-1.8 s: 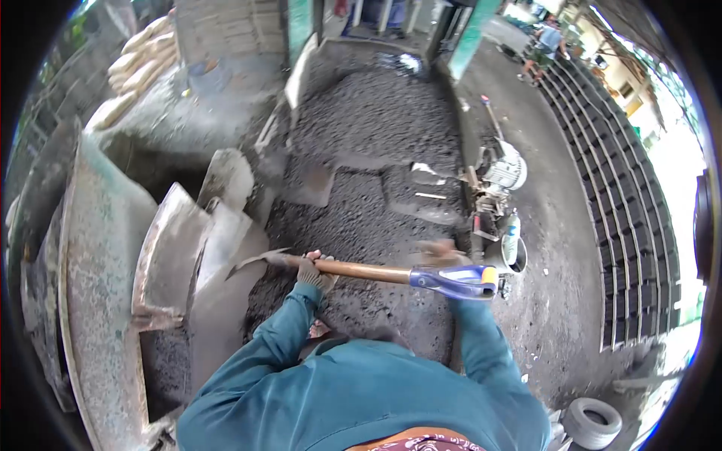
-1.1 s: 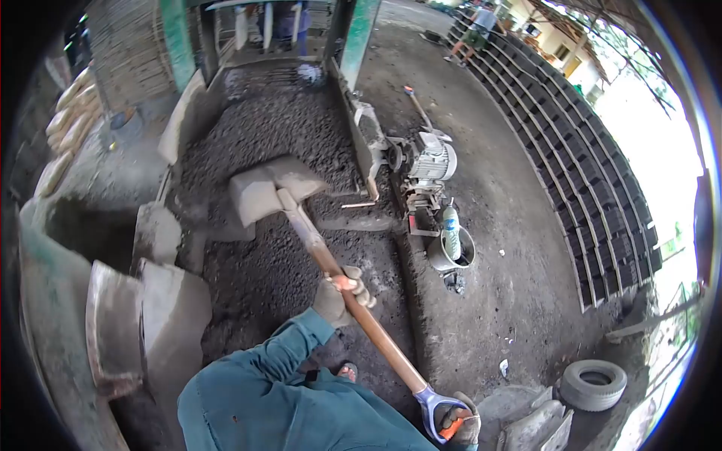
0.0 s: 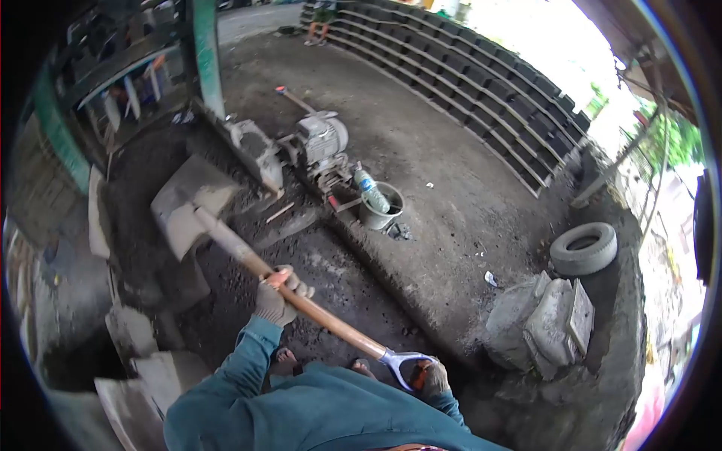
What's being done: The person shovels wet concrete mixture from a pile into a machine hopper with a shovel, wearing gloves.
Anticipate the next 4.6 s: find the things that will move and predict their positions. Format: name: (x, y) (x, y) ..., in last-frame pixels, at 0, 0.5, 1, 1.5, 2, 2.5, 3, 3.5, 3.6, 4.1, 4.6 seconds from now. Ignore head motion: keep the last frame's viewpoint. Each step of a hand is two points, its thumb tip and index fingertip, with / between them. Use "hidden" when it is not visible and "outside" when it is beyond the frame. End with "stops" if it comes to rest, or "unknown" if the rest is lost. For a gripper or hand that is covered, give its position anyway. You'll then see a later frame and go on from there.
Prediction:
wooden shovel with blue and orange grip: (276, 282) (328, 301) (218, 202) (267, 195) (158, 239) (171, 191) (307, 287) (229, 305) (207, 294) (175, 297) (227, 287)
left hand: (286, 270)/(284, 275) (351, 299)/(348, 299) (217, 181)/(219, 184) (248, 176)/(285, 177) (172, 230)/(211, 204) (157, 178)/(166, 175) (318, 275)/(323, 274) (227, 297)/(228, 298) (195, 286)/(195, 287) (172, 300)/(173, 302) (230, 278)/(230, 280)
right hand: (421, 363)/(419, 363) (460, 374)/(456, 375) (329, 292)/(329, 291) (561, 226)/(562, 212) unknown

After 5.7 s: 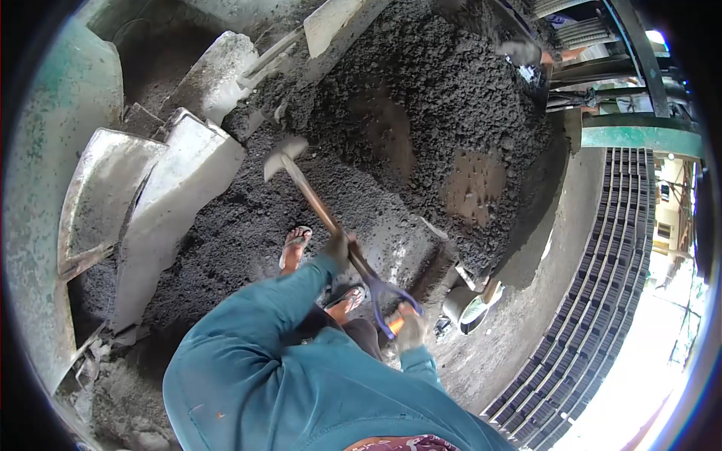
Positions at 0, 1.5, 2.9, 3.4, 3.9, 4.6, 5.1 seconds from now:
wooden shovel with blue and orange grip: (333, 228) (330, 248) (376, 254) (342, 202) (343, 304) (366, 310) (342, 240)
left hand: (351, 233)/(353, 236) (338, 241)/(337, 244) (391, 258)/(392, 263) (344, 196)/(347, 199) (320, 281)/(330, 287) (378, 304)/(381, 312) (342, 228)/(344, 232)
right hand: (401, 308)/(403, 307) (389, 312)/(391, 312) (433, 315)/(431, 315) (393, 247)/(394, 249) (425, 358)/(426, 355) (434, 368)/(435, 366) (403, 291)/(404, 289)

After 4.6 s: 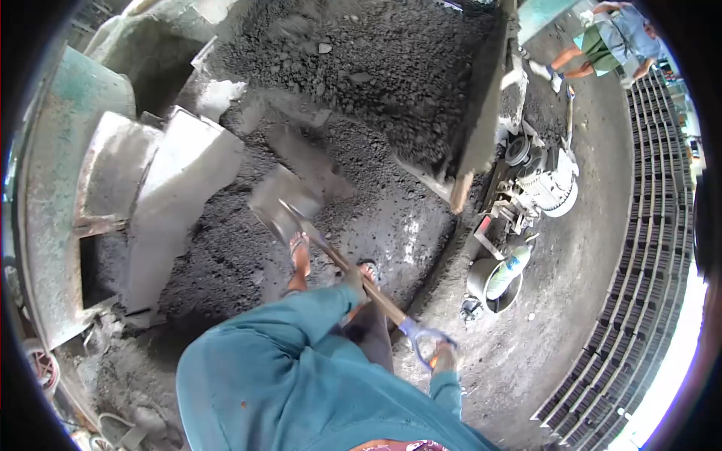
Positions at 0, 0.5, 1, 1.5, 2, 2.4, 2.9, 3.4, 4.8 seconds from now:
wooden shovel with blue and orange grip: (346, 268) (317, 195) (309, 240) (348, 248) (281, 354) (253, 424) (251, 388) (228, 400) (237, 330)
left hand: (362, 263)/(367, 272) (323, 189)/(324, 191) (315, 232)/(313, 237) (377, 279)/(375, 279) (286, 338)/(288, 343) (253, 394)/(255, 396) (232, 408)/(242, 410) outside (245, 406)/(254, 408)
right hand: (438, 344)/(441, 342) (379, 237)/(381, 235) (392, 289)/(398, 285) (425, 330)/(424, 327) (408, 356)/(411, 356) (266, 450)/(261, 433) (238, 355)/(243, 354) (220, 357)/(221, 358) (225, 317)/(229, 316)

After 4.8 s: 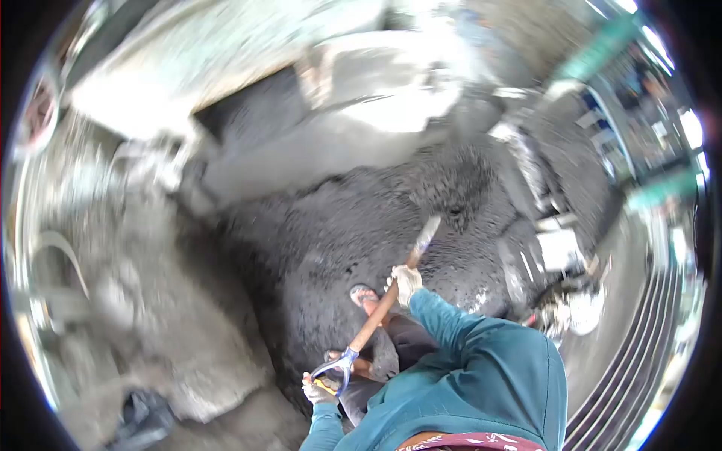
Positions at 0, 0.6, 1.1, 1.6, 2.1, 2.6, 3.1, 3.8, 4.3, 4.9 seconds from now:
wooden shovel with blue and orange grip: (397, 285) (590, 209) (387, 294) (334, 337) (364, 304) (510, 157) (591, 216) (374, 330) (335, 342) (385, 304)
left hand: (301, 374)/(317, 380) (504, 305)/(506, 279) (314, 390)/(326, 391) (319, 422)/(327, 415) (332, 389)/(341, 390) (334, 261)/(339, 260) (495, 317)/(491, 300) (365, 297)/(379, 300) (291, 296)/(294, 303) (401, 281)/(397, 283)
right hand: (395, 267)/(398, 268) (589, 185)/(587, 185) (378, 289)/(382, 289) (327, 342)/(328, 342) (356, 303)/(358, 302) (501, 145)/(503, 152) (582, 204)/(578, 201) (388, 364)/(390, 345) (405, 378)/(416, 367) (429, 414)/(433, 412)

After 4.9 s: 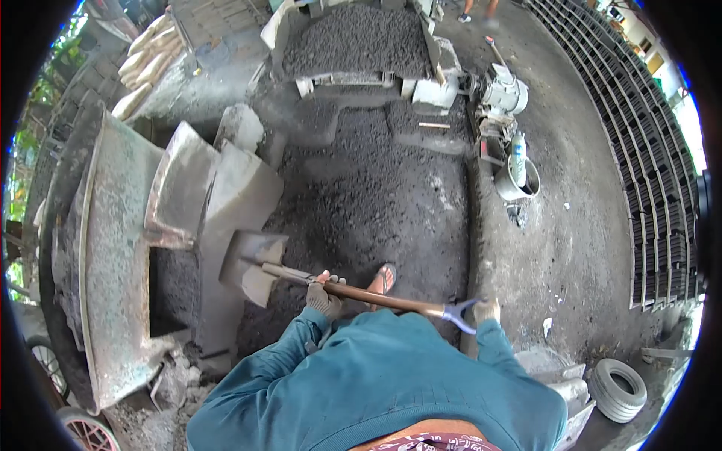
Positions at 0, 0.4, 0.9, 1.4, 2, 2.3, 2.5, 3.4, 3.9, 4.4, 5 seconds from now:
wooden shovel with blue and orange grip: (344, 291) (392, 179) (398, 125) (363, 38) (428, 130) (434, 132) (412, 74) (434, 169) (400, 67) (432, 60) (347, 12)
left hand: (325, 273)/(326, 276) (401, 159)/(404, 160) (416, 110)/(414, 111) (372, 35)/(369, 38) (444, 112)/(442, 110) (452, 132)/(451, 130) (422, 71)/(419, 72) (448, 152)/(451, 153) (406, 50)/(408, 59) (412, 44)/(454, 62) (343, 12)/(351, 16)
right hand: (482, 303)/(484, 298) (465, 335)/(470, 328) (489, 294)/(495, 296) (423, 130)/(424, 134) (469, 306)/(467, 305) (489, 321)/(486, 319) (466, 220)/(467, 223) (485, 359)/(490, 351) (458, 223)/(472, 221) unknown

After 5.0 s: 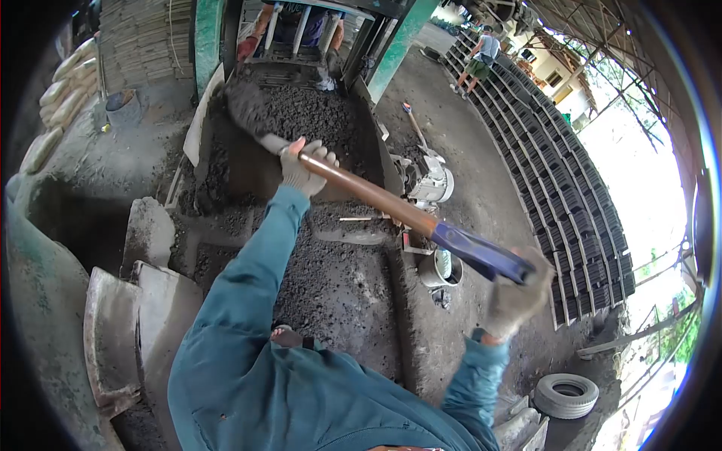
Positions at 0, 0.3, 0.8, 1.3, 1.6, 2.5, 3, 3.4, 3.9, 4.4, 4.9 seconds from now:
wooden shovel with blue and orange grip: (327, 171) (348, 215) (311, 410) outside outside outside outside outside outside outside outside
left hand: (302, 136)/(313, 145) (359, 204)/(364, 213) (272, 394)/(282, 398) outside outside outside outside outside outside outside outside
right hand: (510, 257)/(524, 249) (468, 306)/(469, 301) (428, 361)/(420, 350) outside outside outside outside outside outside outside outside

